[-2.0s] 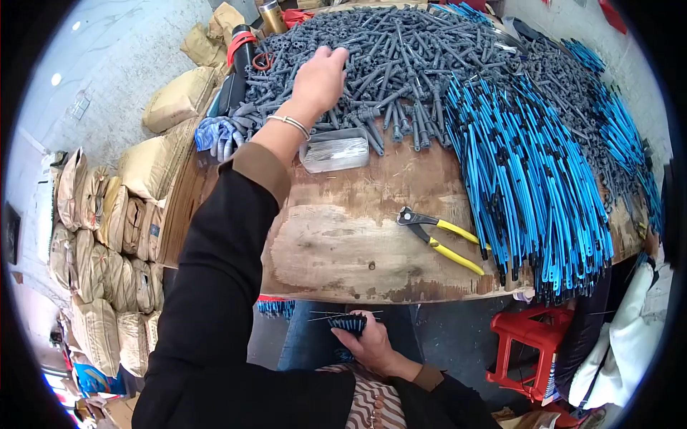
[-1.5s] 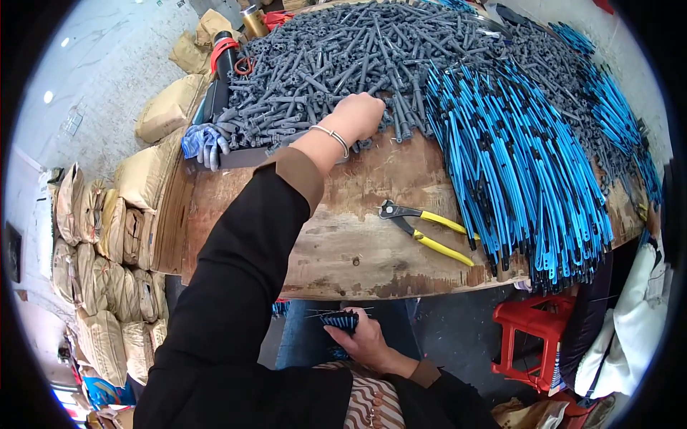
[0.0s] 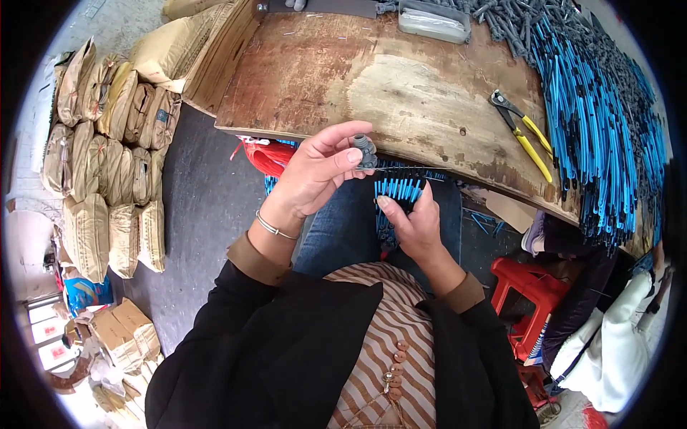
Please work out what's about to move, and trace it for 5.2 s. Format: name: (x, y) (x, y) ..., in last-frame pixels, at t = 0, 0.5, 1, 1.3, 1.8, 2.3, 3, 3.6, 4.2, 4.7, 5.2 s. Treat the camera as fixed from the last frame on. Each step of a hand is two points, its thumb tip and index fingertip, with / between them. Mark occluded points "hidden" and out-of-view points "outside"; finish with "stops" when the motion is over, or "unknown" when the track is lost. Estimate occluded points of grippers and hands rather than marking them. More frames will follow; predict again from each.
bundle of blue umbrella ribs threaded on wire: (396, 194) (398, 192) (398, 195) (399, 195) (393, 194) (394, 199) (389, 196) (387, 211) (396, 199) (383, 199) (364, 206)
gray plastic notched umbrella runner: (364, 151) (377, 150) (379, 153) (380, 155) (375, 158) (381, 167) (374, 167) (370, 186) (395, 149) (368, 142) (339, 163)
left hand: (357, 151)/(369, 125) (368, 172)/(377, 131) (386, 182)/(382, 132) (383, 181)/(382, 135) (375, 181)/(372, 145) (379, 187)/(376, 152) (374, 192)/(380, 152) (367, 206)/(382, 168) (388, 159)/(377, 136) (371, 154)/(356, 140) (345, 177)/(336, 154)
right hand: (381, 198)/(398, 181) (382, 195)/(402, 178) (381, 198)/(401, 179) (382, 199)/(401, 181) (382, 198)/(399, 182) (382, 198)/(406, 183) (382, 201)/(393, 185) (386, 204)/(386, 193) (401, 176)/(396, 170) (376, 171)/(384, 173) (361, 196)/(375, 190)

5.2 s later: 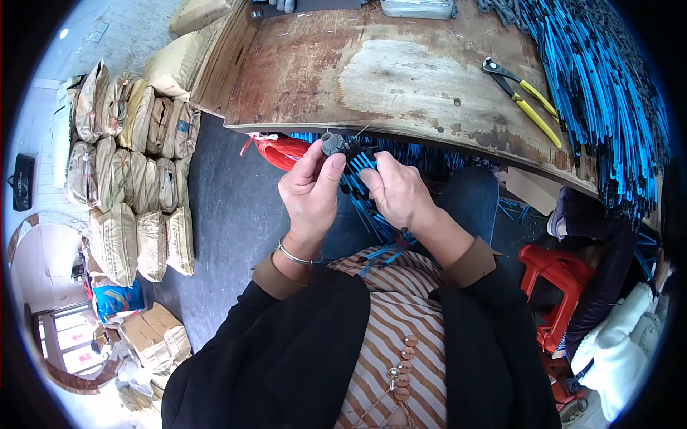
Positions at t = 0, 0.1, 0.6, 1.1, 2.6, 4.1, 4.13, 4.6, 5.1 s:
bundle of blue umbrella ribs threaded on wire: (362, 184) (358, 190) (358, 193) (353, 202) (343, 214) (343, 216) (343, 217) (346, 226) (348, 224)
gray plastic notched umbrella runner: (333, 144) (330, 149) (335, 144) (332, 145) (303, 179) (301, 185) (300, 185) (310, 191) (313, 185)
left hand: (339, 156)/(330, 136) (334, 162)/(327, 138) (338, 159)/(337, 140) (352, 162)/(351, 142) (336, 196)/(324, 166) (336, 205)/(325, 169) (336, 204)/(325, 170) (343, 208)/(336, 176) (347, 193)/(337, 174)
right hand: (359, 175)/(374, 169) (357, 176)/(376, 171) (356, 167)/(371, 167) (356, 170)/(370, 170) (348, 214)/(349, 196) (356, 209)/(353, 200) (356, 208)/(353, 200) (357, 209)/(358, 205) (359, 205)/(361, 208)

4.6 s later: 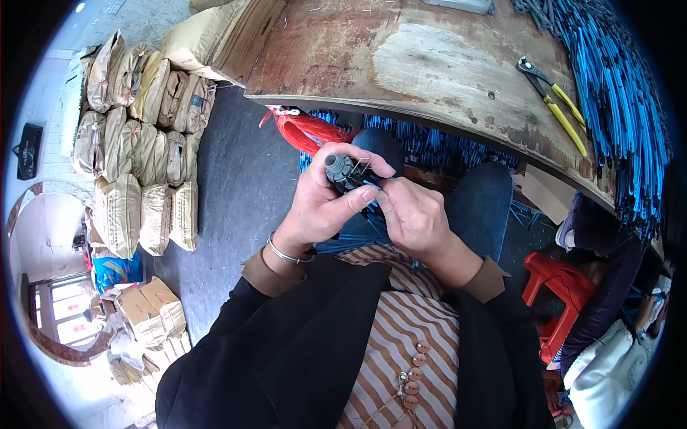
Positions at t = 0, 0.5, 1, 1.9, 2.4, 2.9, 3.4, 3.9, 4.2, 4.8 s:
bundle of blue umbrella ribs threaded on wire: (371, 209) (373, 207) (364, 202) (393, 200) (388, 209) (404, 222) (401, 226) (405, 216) (410, 220) (401, 219)
gray plastic notched umbrella runner: (337, 167) (340, 162) (328, 165) (373, 151) (387, 152) (410, 164) (421, 167) (417, 155) (428, 157) (418, 151)
yellow-handled cutting pliers: (550, 95) (550, 95) (550, 95) (550, 95) (547, 89) (519, 157) (489, 180) (504, 172) (501, 168) (482, 181)
left hand: (372, 189)/(367, 155) (376, 174)/(367, 152) (359, 160)/(352, 155) (405, 164)/(399, 152) (417, 172)/(419, 152) (448, 207)/(445, 161) (455, 218)/(459, 153) (453, 207)/(450, 159) (465, 207)/(453, 166) (460, 193)/(440, 159)
right hand: (383, 192)/(384, 189) (385, 189)/(387, 192) (378, 197)/(380, 194) (409, 183)/(408, 175) (554, 106)/(559, 83) (498, 210)/(508, 141) (531, 196)/(498, 146) (515, 178)/(511, 151) (527, 178)/(509, 160) (505, 198)/(496, 159)

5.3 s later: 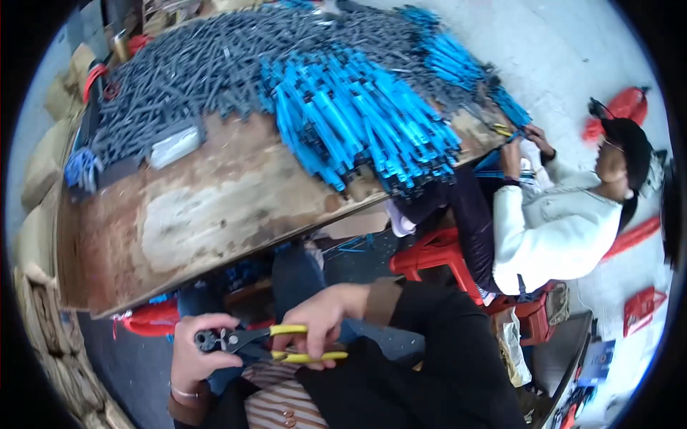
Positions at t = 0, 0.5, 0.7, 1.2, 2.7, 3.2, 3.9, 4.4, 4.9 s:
bundle of blue umbrella ribs threaded on wire: (245, 354) (225, 355) (220, 365) (223, 370) (220, 363) (227, 359) (233, 347) (225, 352) (234, 366)
gray plastic notched umbrella runner: (205, 340) (184, 332) (188, 332) (211, 333) (199, 321) (206, 318) (205, 307) (195, 314) (234, 330)
yellow-handled cutting pliers: (268, 343) (252, 330) (254, 341) (266, 343) (242, 317) (241, 325) (261, 298) (237, 311) (294, 346)
left hand: (247, 363)/(230, 324) (213, 343)/(205, 315) (222, 347)/(209, 322) (250, 360)/(232, 318) (235, 333)/(219, 313) (243, 328)/(227, 311) (239, 324)/(225, 289) (233, 330)/(223, 304) (260, 353)/(254, 321)
right hand: (317, 365)/(277, 363) (296, 350)/(264, 331) (303, 361)/(274, 357) (326, 358)/(293, 357) (298, 309)/(251, 293) (297, 320)/(266, 306) (290, 298)/(275, 261) (279, 293)/(250, 287) (345, 362)/(312, 360)

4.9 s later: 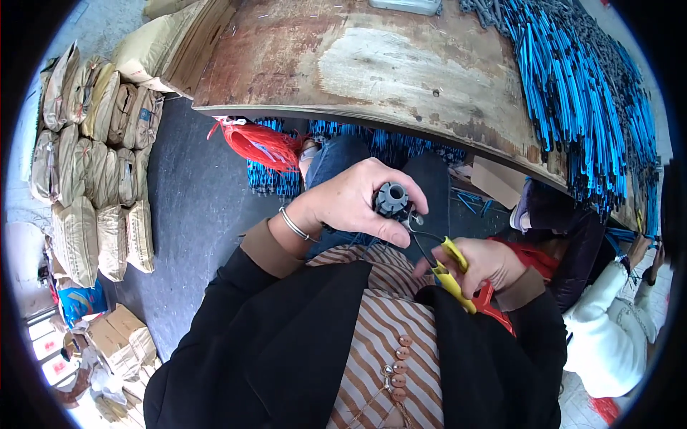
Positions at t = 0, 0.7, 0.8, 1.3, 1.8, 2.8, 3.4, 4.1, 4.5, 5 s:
bundle of blue umbrella ribs threaded on wire: (360, 238) (364, 226) (366, 229) (366, 230) (361, 230) (366, 212) (373, 196) (408, 191) (406, 204) (329, 190)
gray plastic notched umbrella runner: (392, 198) (380, 173) (382, 180) (389, 181) (376, 180) (353, 157) (375, 134) (437, 159) (435, 177) (248, 119)
yellow-handled cutting pliers: (439, 255) (439, 211) (446, 211) (447, 212) (438, 216) (417, 207) (438, 171) (482, 94) stops
left hand: (407, 241)/(420, 203) (403, 229)/(411, 191) (411, 217)/(412, 182) (413, 222)/(415, 187) (402, 220)/(404, 193) (388, 196)/(382, 172) (395, 170)/(403, 135) (430, 206)/(423, 149) (427, 215)/(413, 168) (311, 152)/(311, 132)
right hand: (457, 301)/(422, 278) (457, 257)/(445, 208) (473, 228)/(470, 176) (475, 244)/(462, 182) (455, 239)/(442, 201) (430, 227)/(434, 222) (454, 193)/(457, 180) (411, 173)/(427, 140) (411, 192)/(425, 159) (475, 162)/(525, 109)

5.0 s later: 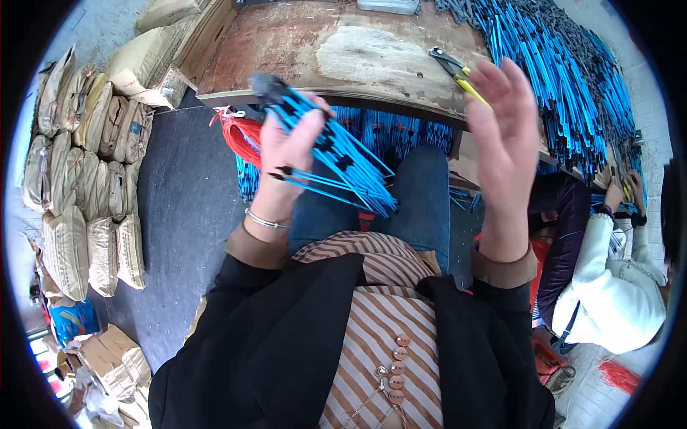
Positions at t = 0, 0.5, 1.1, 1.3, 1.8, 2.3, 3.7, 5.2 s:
bundle of blue umbrella ribs threaded on wire: (335, 152) (406, 185) (409, 167) (388, 171) (382, 171) (391, 195) (399, 193) (401, 171)
gray plastic notched umbrella runner: (264, 86) (287, 122) hidden hidden hidden hidden hidden hidden
left hand: (320, 114)/(318, 102) (292, 124)/(328, 112) (383, 172)/(382, 137) (386, 199)/(387, 156) (334, 163)/(352, 148) (363, 197)/(380, 196) (378, 171)/(385, 179) (386, 155)/(386, 158)
right hand: (463, 109)/(496, 67) (462, 168)/(451, 135) (400, 185)/(406, 160) (382, 185)/(386, 163) (379, 184)/(384, 154) (390, 200)/(384, 173) (399, 201)/(392, 156) (418, 171)/(416, 138)

